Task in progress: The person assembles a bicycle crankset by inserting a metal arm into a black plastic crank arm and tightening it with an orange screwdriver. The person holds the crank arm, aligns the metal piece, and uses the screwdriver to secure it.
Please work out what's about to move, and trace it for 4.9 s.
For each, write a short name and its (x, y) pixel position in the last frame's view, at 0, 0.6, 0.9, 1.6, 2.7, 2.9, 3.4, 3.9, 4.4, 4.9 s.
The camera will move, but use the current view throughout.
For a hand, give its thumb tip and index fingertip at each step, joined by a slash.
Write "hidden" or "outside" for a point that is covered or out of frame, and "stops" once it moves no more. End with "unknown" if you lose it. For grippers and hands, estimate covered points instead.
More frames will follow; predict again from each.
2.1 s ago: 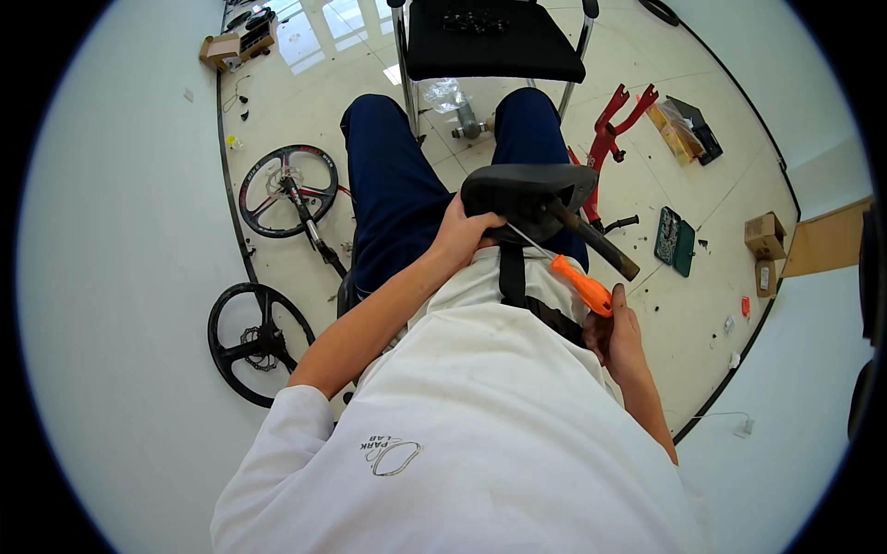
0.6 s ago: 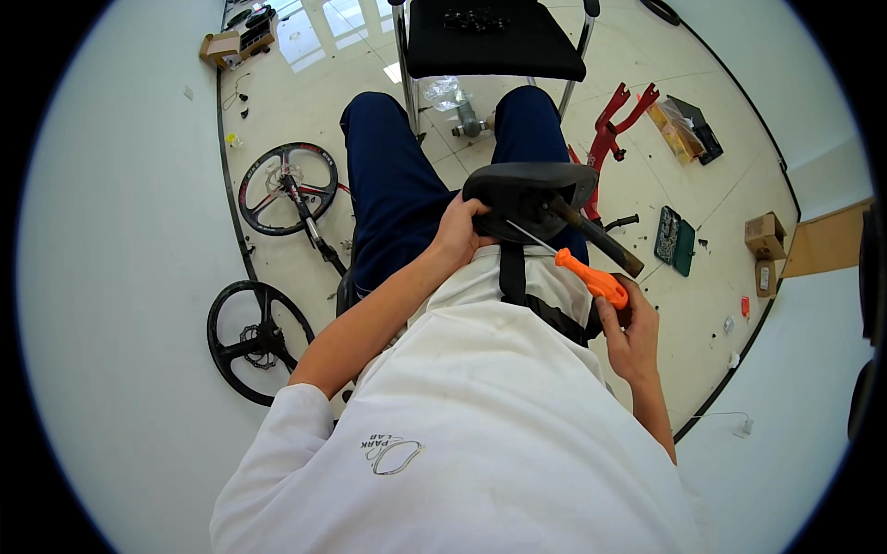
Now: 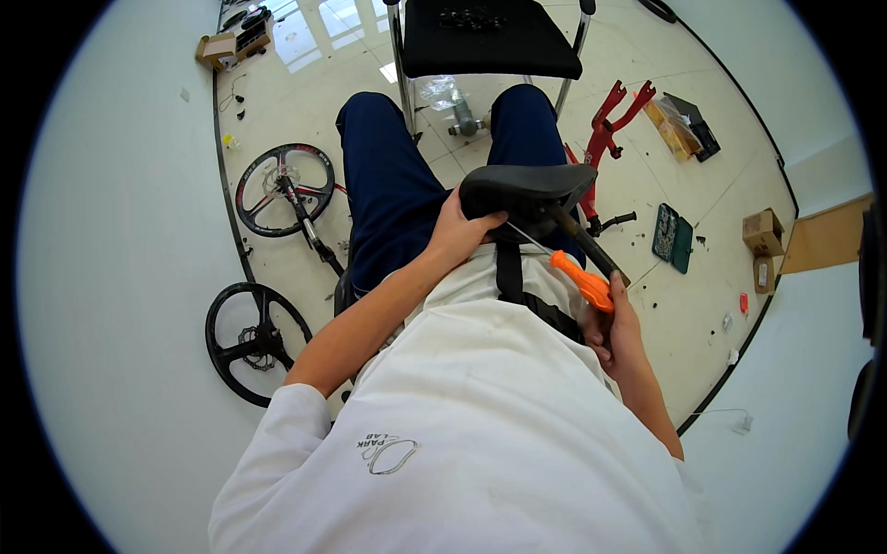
orange screwdriver: (574, 273) (569, 266) (572, 264) (569, 269) (553, 284) (552, 284) (628, 251) (634, 244) stops
left hand: (503, 214)/(492, 184) (499, 210)/(489, 191) (499, 209)/(487, 193) (498, 210)/(494, 192) (492, 192)/(492, 185) (492, 191)/(494, 186) (513, 175)/(509, 165) (513, 158)/(515, 150) stops
right hand: (620, 272)/(589, 318) (592, 304)/(606, 275) (599, 290)/(599, 288) (591, 300)/(602, 277) (584, 293)/(586, 288) (565, 309)/(572, 283) (646, 281)/(647, 255) (657, 277)/(658, 249) stops

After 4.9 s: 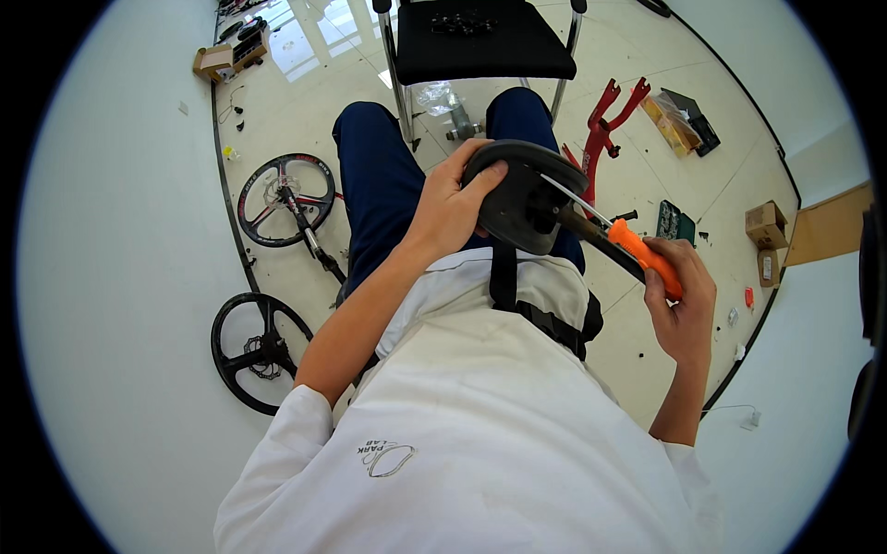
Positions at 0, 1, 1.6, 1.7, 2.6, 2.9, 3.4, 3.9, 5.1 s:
black bicycle saddle with metal post: (529, 197) (527, 194) (517, 177) (522, 174) (521, 170) (518, 168) stops
orange screwdriver: (628, 241) (628, 217) (622, 204) (630, 196) (619, 182) (619, 168) (616, 161) (610, 159) (610, 149)
left hand: (502, 164)/(506, 156) (499, 156)/(501, 152) (496, 140)/(492, 138) (499, 139)/(492, 141) (489, 125)/(481, 136) (484, 123)/(479, 135) (481, 122)/(476, 134) stops
right hand: (653, 274)/(652, 244) (655, 240)/(649, 215) (658, 243)/(658, 209) (665, 238)/(669, 205) (664, 204)/(661, 189) (674, 188)/(668, 177) (673, 179)/(670, 161) (666, 183)/(665, 164) (665, 159)/(674, 156)

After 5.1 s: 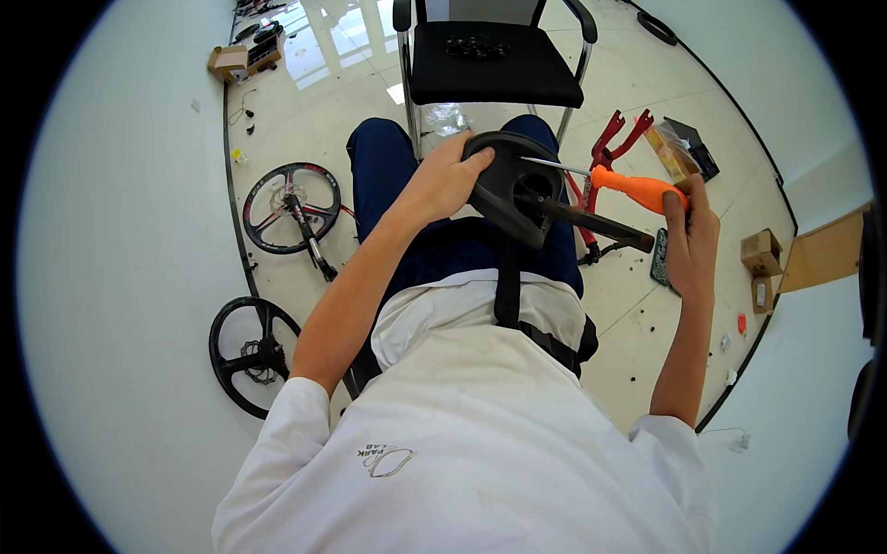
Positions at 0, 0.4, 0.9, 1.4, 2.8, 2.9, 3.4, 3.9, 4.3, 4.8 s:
orange screwdriver: (613, 180) (608, 179) (608, 185) (606, 183) (605, 183) (604, 181) (600, 189) (599, 186) stops
left hand: (490, 147)/(486, 159) (486, 148)/(481, 162) (484, 148)/(479, 159) (483, 148)/(481, 157) (483, 150)/(478, 161) (482, 149)/(478, 161) (478, 151)/(475, 160) (477, 152)/(476, 161) (474, 154)/(472, 158) (472, 159)/(469, 162)
right hand: (664, 191)/(672, 188) (653, 192)/(664, 185) (647, 196)/(657, 195) (653, 194)/(657, 188) (653, 196)/(659, 188) (646, 196)/(659, 191) (632, 203)/(647, 201) (638, 215)/(651, 187) (633, 203)/(642, 194) (627, 193)/(640, 182)

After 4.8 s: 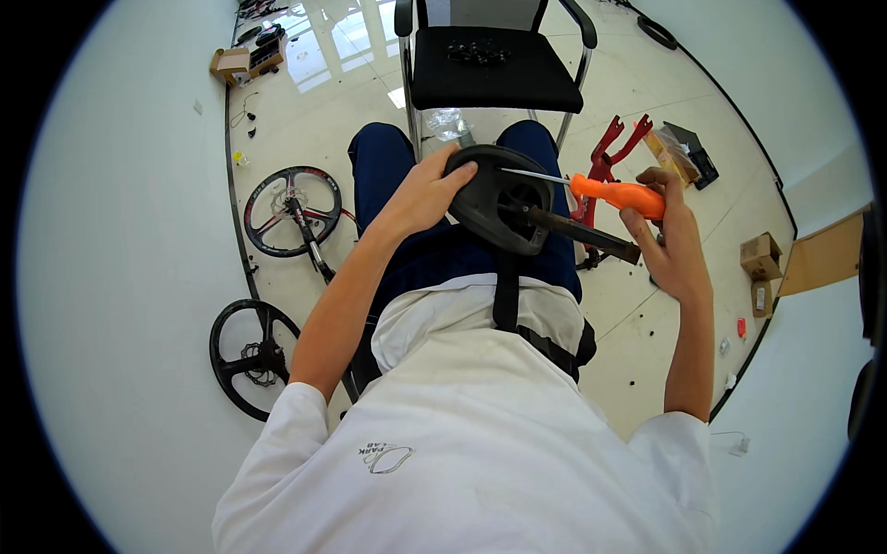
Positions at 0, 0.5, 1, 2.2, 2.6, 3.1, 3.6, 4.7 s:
orange screwdriver: (592, 188) (589, 196) (586, 195) (590, 191) (604, 204) (590, 190) (593, 191) (580, 245)
right hand: (626, 196)/(638, 186) (622, 213)/(627, 204) (616, 220)/(630, 193) (619, 211)/(612, 185) (621, 195)/(615, 205) (653, 228)/(629, 195) (633, 215)/(630, 192) (613, 275)/(612, 243)

